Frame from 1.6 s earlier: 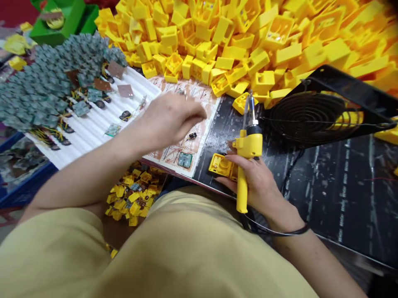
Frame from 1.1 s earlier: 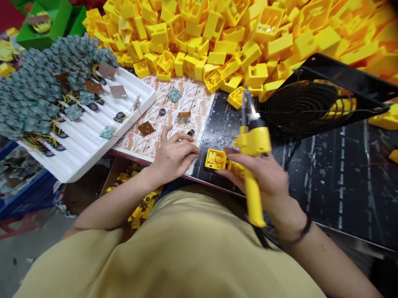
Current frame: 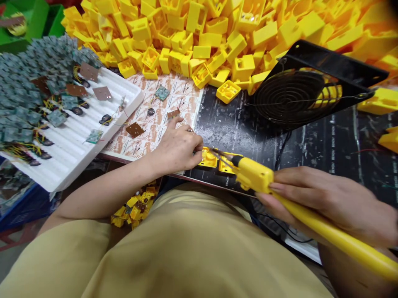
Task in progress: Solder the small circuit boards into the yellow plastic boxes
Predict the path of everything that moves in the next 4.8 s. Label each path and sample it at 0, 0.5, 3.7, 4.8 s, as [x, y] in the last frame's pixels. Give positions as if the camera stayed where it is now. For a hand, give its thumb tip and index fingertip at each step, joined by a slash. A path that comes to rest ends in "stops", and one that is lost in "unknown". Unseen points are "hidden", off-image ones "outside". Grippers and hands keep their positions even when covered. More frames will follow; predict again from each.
right hand: [259, 191]/[268, 192] [272, 196]/[312, 157] [260, 197]/[261, 190] unknown

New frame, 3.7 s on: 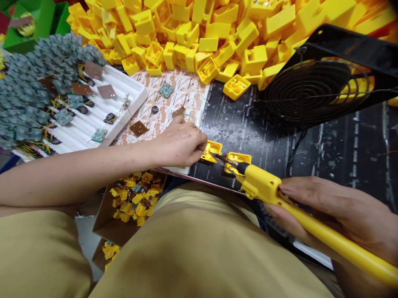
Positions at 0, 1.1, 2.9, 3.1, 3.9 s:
yellow plastic box: [212, 151] [213, 152] [213, 138] stops
left hand: [199, 149]/[195, 153] [198, 152]/[195, 152] [201, 133]/[201, 134] [202, 133]/[201, 135] [199, 140]/[198, 141]

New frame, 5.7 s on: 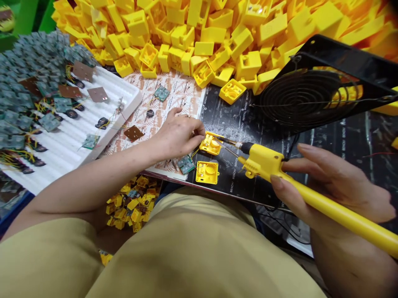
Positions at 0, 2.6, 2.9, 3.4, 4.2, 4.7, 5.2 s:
yellow plastic box: [207, 172] [207, 172] [207, 172] [207, 172] [170, 154] [178, 158] [181, 159]
yellow plastic box: [232, 91] [232, 91] [232, 91] [229, 118] [227, 166] [217, 168] [222, 169]
yellow plastic box: hidden [214, 138] [202, 147] [205, 141] [205, 160] [203, 159] [208, 160]
yellow plastic box: hidden [211, 116] [211, 107] stops
left hand: [199, 138]/[200, 140] [207, 138]/[210, 129] [198, 161]/[205, 141] [210, 127]/[206, 131] [179, 162]/[176, 129] [183, 165]/[185, 139] [183, 169]/[189, 145]

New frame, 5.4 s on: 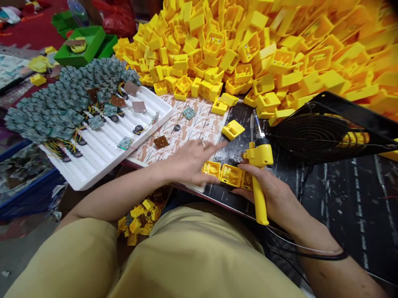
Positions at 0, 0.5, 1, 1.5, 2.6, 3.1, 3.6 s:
yellow plastic box: [211, 171] [219, 170] stops
yellow plastic box: [248, 180] [250, 182] [256, 183] [261, 186] stops
yellow plastic box: [231, 175] [233, 175] [237, 175] [242, 178] stops
small green circuit board: [188, 113] [201, 143] hidden hidden hidden hidden hidden
left hand: [214, 174]/[223, 140] [202, 133]/[202, 134] [206, 161]/[205, 165] [209, 161]/[208, 163] [210, 160]/[209, 163] [215, 153]/[215, 137] [207, 165]/[207, 168]
right hand: [238, 189]/[239, 169] [235, 188]/[242, 169] [238, 183]/[241, 170] [344, 212]/[351, 184] [281, 212]/[289, 211] unknown

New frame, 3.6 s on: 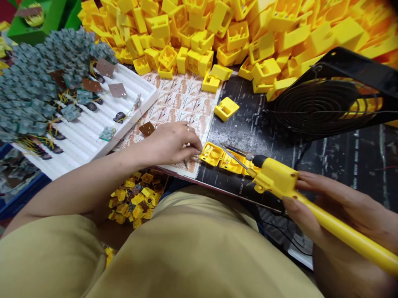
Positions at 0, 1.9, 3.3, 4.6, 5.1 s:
yellow plastic box: [252, 169] [252, 169] [241, 167] [248, 159] [248, 159]
yellow plastic box: [233, 162] [233, 162] [227, 162] [222, 151] [222, 151]
left hand: [197, 151]/[197, 154] [200, 153]/[197, 154] [144, 123]/[143, 117] [208, 149]/[208, 152] [210, 148]/[212, 150]
right hand: [285, 192]/[299, 171] [264, 203]/[266, 194] [231, 170]/[235, 160] unknown

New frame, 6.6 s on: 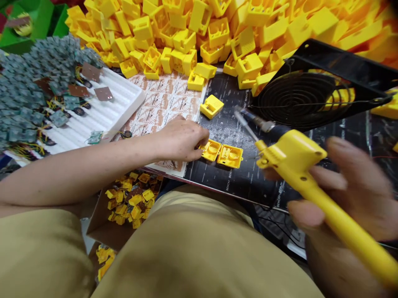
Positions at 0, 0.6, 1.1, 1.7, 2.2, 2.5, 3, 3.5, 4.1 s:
yellow plastic box: [231, 156] [218, 158] [221, 161] [230, 161] [233, 160] [233, 160] [233, 160] [233, 160] [225, 166]
yellow plastic box: [211, 150] [207, 150] [208, 151] [210, 152] [210, 152] [210, 152] [210, 152] [210, 151] [217, 161]
left hand: [198, 147]/[199, 145] [183, 148]/[180, 134] [182, 157]/[186, 148] [183, 151]/[185, 153] [200, 142]/[201, 144] [202, 142]/[200, 145] [201, 142]/[199, 145] [205, 145]/[219, 126] [141, 145]/[142, 131]
right hand: [282, 191]/[331, 143] [211, 161]/[208, 150] [212, 164]/[209, 151] [229, 167]/[232, 162] [286, 186]/[288, 168] [252, 189]/[266, 190] [268, 187]/[271, 185] [274, 178]/[292, 151] [222, 170]/[222, 154]

